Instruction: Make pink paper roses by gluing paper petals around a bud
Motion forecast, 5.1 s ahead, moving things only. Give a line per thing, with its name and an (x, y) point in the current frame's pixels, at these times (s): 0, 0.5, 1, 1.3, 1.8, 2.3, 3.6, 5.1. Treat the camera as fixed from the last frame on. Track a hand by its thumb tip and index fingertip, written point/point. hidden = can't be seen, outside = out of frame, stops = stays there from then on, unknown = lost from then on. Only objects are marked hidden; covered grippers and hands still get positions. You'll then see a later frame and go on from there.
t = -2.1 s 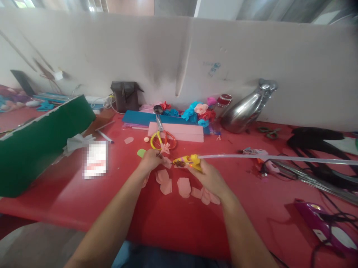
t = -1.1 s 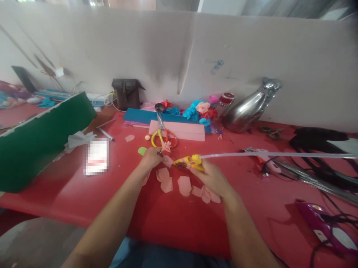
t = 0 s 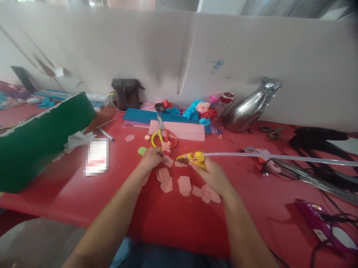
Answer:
yellow hot glue gun: (196, 158) (192, 161) (208, 151) (213, 154) stops
pink paper rose on a stem: (166, 147) (166, 146) (164, 138) (168, 139) (169, 138) (165, 136) (164, 135) (170, 140)
pink paper petal: (168, 161) (167, 161) (171, 154) (175, 157) (177, 152) (199, 139) (182, 134) (178, 137)
left hand: (164, 160)/(163, 158) (164, 160)/(163, 158) (168, 151)/(164, 152) (172, 153)/(169, 154) (173, 148)/(171, 146) (168, 141)/(170, 142) (173, 143)/(173, 142) (174, 146)/(174, 145)
right hand: (193, 163)/(194, 160) (190, 167)/(189, 161) (208, 154)/(210, 159) (181, 155)/(179, 149) (181, 149)/(178, 151) (203, 139)/(201, 143) (183, 137)/(179, 135) (179, 146)/(174, 139)

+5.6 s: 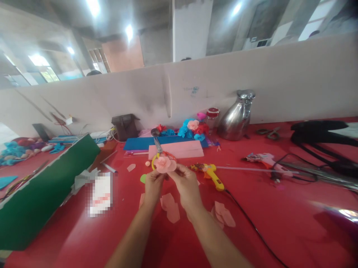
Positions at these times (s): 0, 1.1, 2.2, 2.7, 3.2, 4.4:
left hand: (168, 171)/(170, 176) (168, 171)/(171, 168) (169, 172)/(172, 176) (168, 171)/(173, 175) (168, 171)/(168, 164) (167, 175)/(167, 170)
right hand: (167, 168)/(166, 165) (165, 169)/(165, 167) (169, 167)/(169, 165) (169, 167)/(169, 166) (173, 168)/(170, 167) (176, 163)/(173, 168)

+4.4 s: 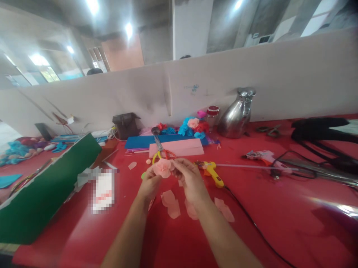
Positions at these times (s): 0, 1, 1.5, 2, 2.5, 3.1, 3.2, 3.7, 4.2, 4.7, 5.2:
pink paper rose on a stem: (164, 168) (162, 169) (164, 169) (164, 170) (163, 169) (158, 162) (159, 161) (163, 165) stops
right hand: (176, 160)/(174, 165) (174, 161)/(173, 168) (174, 163)/(170, 168) (174, 161)/(171, 170) (172, 162)/(171, 170) (176, 160)/(172, 166) (174, 160)/(169, 169) (172, 161)/(165, 169) (170, 164)/(167, 171) (164, 168)/(163, 176) (173, 162)/(170, 170)

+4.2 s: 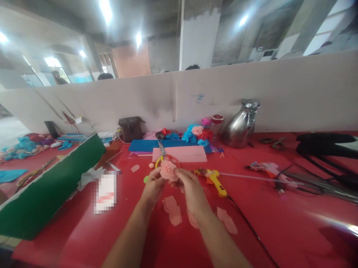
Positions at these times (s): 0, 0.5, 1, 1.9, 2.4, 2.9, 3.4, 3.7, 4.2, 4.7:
pink paper rose on a stem: (168, 170) (166, 167) (167, 170) (170, 176) (169, 174) (168, 166) (168, 162) (169, 162) stops
left hand: (171, 176)/(169, 176) (170, 173)/(167, 178) (171, 175)/(171, 175) (172, 178)/(172, 174) (171, 177)/(170, 172) (170, 172)/(168, 171) (167, 168)/(167, 169) (169, 169)/(169, 171) (172, 172)/(172, 175) (171, 171)/(171, 171)
right hand: (175, 169)/(172, 176) (169, 173)/(167, 181) (177, 167)/(175, 175) (180, 169)/(178, 174) (177, 171)/(176, 173) (183, 167)/(183, 168) (175, 169)/(175, 170) stops

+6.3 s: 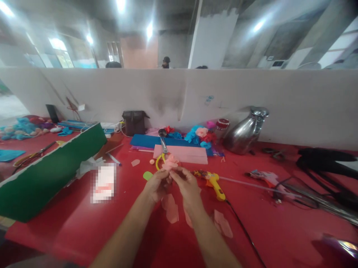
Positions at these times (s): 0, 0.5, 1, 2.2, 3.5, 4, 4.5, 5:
yellow hot glue gun: (213, 179) (213, 179) (213, 179) (211, 170) (195, 176) stops
right hand: (171, 171)/(172, 168) (176, 168)/(175, 169) (189, 169)/(186, 170) (202, 174)/(202, 173) (188, 179)/(187, 179) stops

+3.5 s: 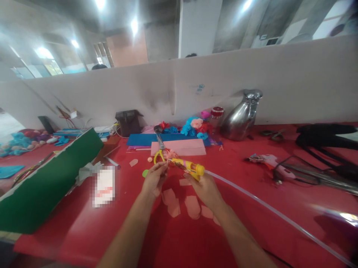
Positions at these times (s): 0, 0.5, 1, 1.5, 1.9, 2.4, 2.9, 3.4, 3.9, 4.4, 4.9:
yellow hot glue gun: (192, 168) (192, 168) (193, 167) (194, 168) (193, 168) (194, 168) (210, 166) (213, 168) stops
pink paper rose on a stem: (168, 156) (169, 156) (169, 156) (169, 155) (169, 156) (169, 155) (167, 154) (175, 157) (176, 160) stops
left hand: (169, 165)/(168, 162) (169, 165)/(167, 163) (169, 165)/(168, 162) (170, 165)/(168, 163) (170, 165)/(168, 163) (169, 165)/(168, 163) (167, 163)/(166, 160) (176, 168)/(175, 166) (173, 168)/(172, 166) (173, 167)/(171, 166) (174, 169)/(173, 164)
right hand: (185, 172)/(185, 172) (186, 173)/(185, 171) (187, 172)/(185, 171) (187, 172)/(186, 173) (187, 172)/(186, 174) (187, 172)/(187, 174) (213, 169)/(216, 170) (175, 166)/(173, 164) (177, 167)/(174, 167) stops

